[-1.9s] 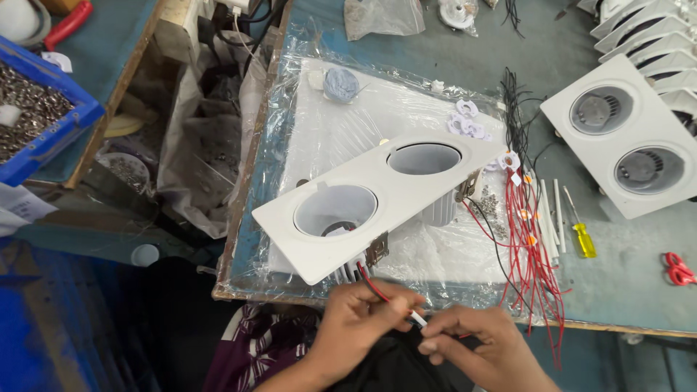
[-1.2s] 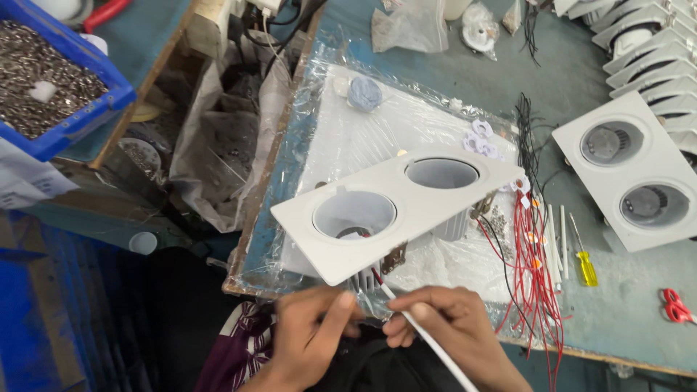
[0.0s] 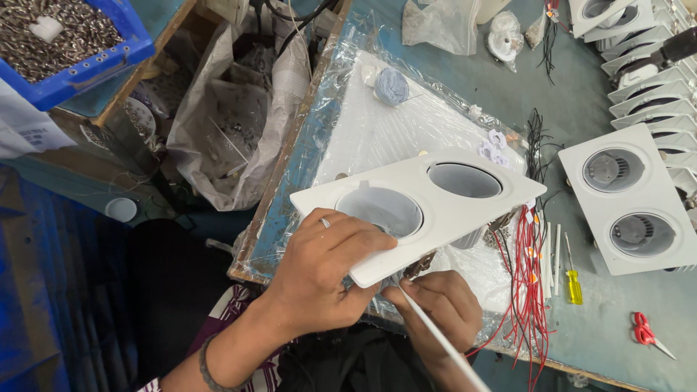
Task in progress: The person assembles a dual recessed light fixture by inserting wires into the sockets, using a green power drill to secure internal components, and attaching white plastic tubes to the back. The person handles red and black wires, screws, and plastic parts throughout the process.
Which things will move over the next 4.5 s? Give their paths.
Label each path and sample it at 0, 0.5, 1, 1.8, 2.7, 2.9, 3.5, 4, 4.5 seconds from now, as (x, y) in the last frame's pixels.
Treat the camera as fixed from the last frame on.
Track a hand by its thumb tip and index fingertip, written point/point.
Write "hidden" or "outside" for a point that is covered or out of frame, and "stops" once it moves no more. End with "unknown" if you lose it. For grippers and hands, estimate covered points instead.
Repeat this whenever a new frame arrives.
white dual recessed light fixture: (421, 201) (420, 205) (420, 205) (420, 205) (385, 201) (438, 250) (374, 221) (333, 170) (328, 177)
white plastic tube: (441, 340) (425, 329) (429, 332) (431, 331) (446, 295) stops
red and black wire pair: (509, 261) (509, 261) (509, 261) (509, 261) (509, 261) (509, 261) (509, 261) (427, 284) (438, 264)
left hand: (375, 274)/(389, 243) (422, 304)/(421, 306) (420, 301)/(431, 309) (423, 326)/(448, 321) (303, 227)/(294, 180) (330, 299)/(322, 230) (273, 196)/(289, 145) (243, 122)/(265, 103) (230, 136)/(249, 109)
right hand: (382, 290)/(407, 283) (392, 314)/(414, 303) (396, 313)/(419, 312) (388, 289)/(407, 291) (527, 178)/(482, 160) (615, 272)/(573, 228) (532, 288)/(490, 230) (425, 250)/(414, 240) (415, 258)/(422, 252)

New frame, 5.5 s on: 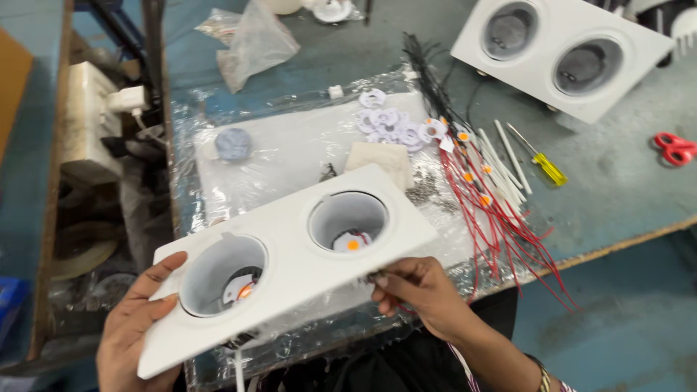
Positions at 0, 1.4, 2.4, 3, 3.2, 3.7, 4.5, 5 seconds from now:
white dual recessed light fixture: (290, 257) (280, 237) stops
white plastic tube: (513, 157) (513, 157) (513, 157) (495, 97) (499, 162) (510, 327) (490, 327) (503, 305)
red and black wire pair: (390, 292) (387, 277) (393, 291) (410, 291) (406, 285) (408, 289) (416, 284) (419, 265)
left hand: (167, 298)/(181, 259) (127, 331)/(100, 286) (411, 328)/(412, 330) (438, 321)/(437, 326) (439, 319)/(436, 314) (443, 317)/(436, 311) (456, 315)/(451, 309) (465, 286)/(467, 288)
right hand: (383, 275)/(373, 277) (401, 288)/(389, 301) (512, 131)/(506, 123) (498, 102)/(496, 86) (533, 180)/(531, 171) (510, 331)/(511, 315) (489, 333)/(490, 316) (501, 308)/(506, 291)

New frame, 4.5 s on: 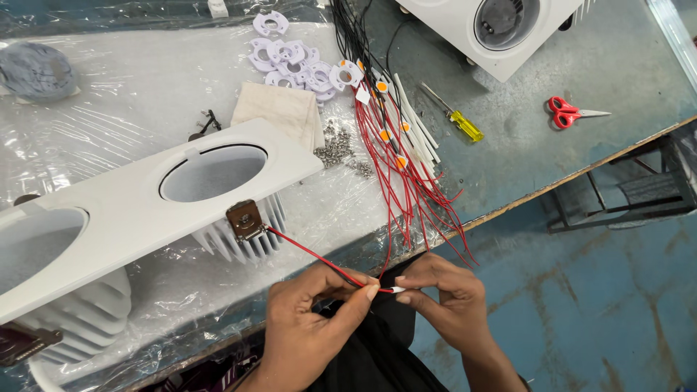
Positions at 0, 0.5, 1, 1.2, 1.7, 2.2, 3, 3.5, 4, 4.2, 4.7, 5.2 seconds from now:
white plastic tube: (401, 290) (413, 273) (432, 262) (421, 261) (376, 256) (348, 245) (346, 241) (342, 257) (331, 255) (332, 255) (323, 255) (321, 254)
red and black wire pair: (325, 261) (331, 235) (334, 233) (323, 231) (302, 216) (461, 239) (461, 239) (442, 257) (429, 252) (428, 260) (400, 260) (394, 289)
left hand: (368, 291)/(363, 284) (379, 254)/(380, 255) (302, 217)/(333, 219) (304, 221)/(334, 220) (307, 214)/(339, 195) (273, 303)/(292, 288) (274, 337)/(282, 317) (362, 298)/(375, 262) (378, 283)/(394, 249) (383, 278)/(392, 252) (349, 261)/(357, 248) (337, 295)/(335, 268)
right hand: (400, 299)/(402, 283) (412, 273)/(417, 256) (404, 246)/(405, 228) (376, 241)/(377, 227) (343, 239)/(346, 226) (306, 231)/(306, 218) (302, 215)/(319, 209) (456, 273)/(452, 242) (411, 253)/(414, 240) (412, 255)/(421, 243) (411, 261)/(421, 253) (415, 302)/(409, 265)

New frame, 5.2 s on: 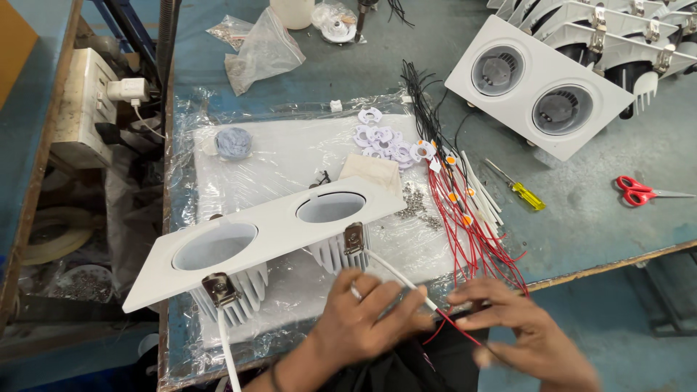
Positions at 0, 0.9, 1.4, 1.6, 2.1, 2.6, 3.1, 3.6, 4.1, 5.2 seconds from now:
white dual recessed light fixture: (272, 235) (297, 297) (328, 281) (328, 278) (323, 272) (323, 272) (323, 272) (323, 272) (323, 272) (314, 256)
white plastic tube: (401, 278) (412, 352) stops
red and black wire pair: (457, 327) (413, 359) stops
left hand: (406, 323)/(407, 296) (186, 336)/(144, 255) (244, 322)/(209, 267) (283, 384)/(245, 302) (267, 379)/(271, 286) outside/(259, 293) outside/(259, 302) outside/(256, 294) (250, 384)/(254, 295) (228, 290)/(235, 250)
right hand: (478, 347)/(472, 310) (412, 273)/(421, 194) (432, 258)/(434, 204) (417, 253)/(412, 203) (308, 297)/(276, 275) (306, 303)/(271, 284) (300, 315)/(274, 292) (297, 317)/(277, 294) (294, 316)/(276, 292) (288, 284)/(282, 285)

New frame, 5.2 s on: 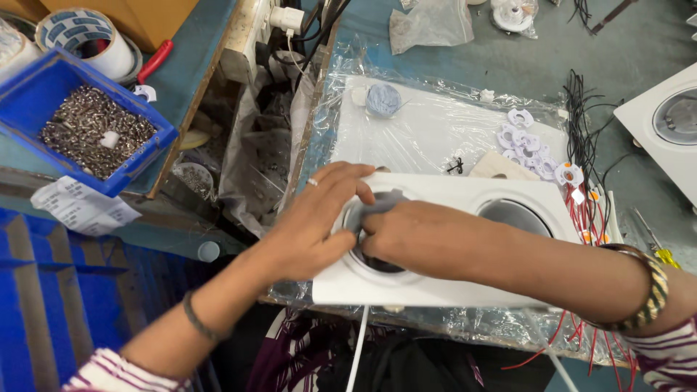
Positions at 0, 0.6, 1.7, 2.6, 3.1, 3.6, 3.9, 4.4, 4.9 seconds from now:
white dual recessed light fixture: (446, 240) (445, 256) (442, 234) stops
left hand: (345, 237)/(364, 202) (349, 254)/(364, 214) (396, 291)/(377, 226) (362, 378)/(378, 257) (354, 377)/(374, 256) (383, 376)/(374, 262) (390, 353)/(371, 262) (391, 350)/(375, 260) (390, 348)/(378, 257)
right hand: (394, 254)/(387, 252) (389, 274)/(383, 269) (492, 188)/(482, 140) (420, 271)/(395, 260) (421, 273)/(394, 261) (424, 276)/(406, 261) (425, 274)/(410, 251) (418, 290)/(413, 251) (414, 289)/(408, 264)

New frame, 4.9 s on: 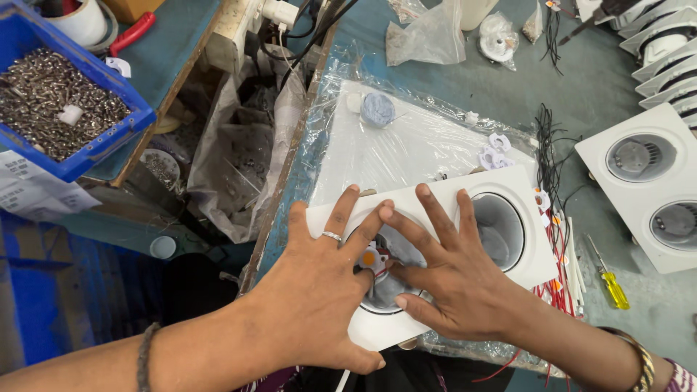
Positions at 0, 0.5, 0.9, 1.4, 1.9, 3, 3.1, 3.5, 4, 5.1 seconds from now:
white dual recessed light fixture: (433, 248) (433, 248) (433, 248) (433, 248) (426, 236) (417, 267) stops
left hand: (374, 361)/(364, 267) (372, 365)/(366, 270) (366, 367)/(353, 282) (361, 362)/(335, 288) (344, 207)/(339, 161) (438, 357)/(451, 277) (432, 358)/(443, 285) (439, 363)/(443, 282) (437, 357)/(441, 288) (436, 343)/(448, 290)
right hand: (399, 301)/(392, 275) (392, 310)/(388, 284) (391, 316)/(380, 290) (453, 279)/(442, 242) (519, 226)/(517, 170) (491, 305)/(500, 266) (500, 298)/(493, 267) (488, 303)/(470, 288) (477, 317)/(458, 299) (484, 308)/(468, 275)

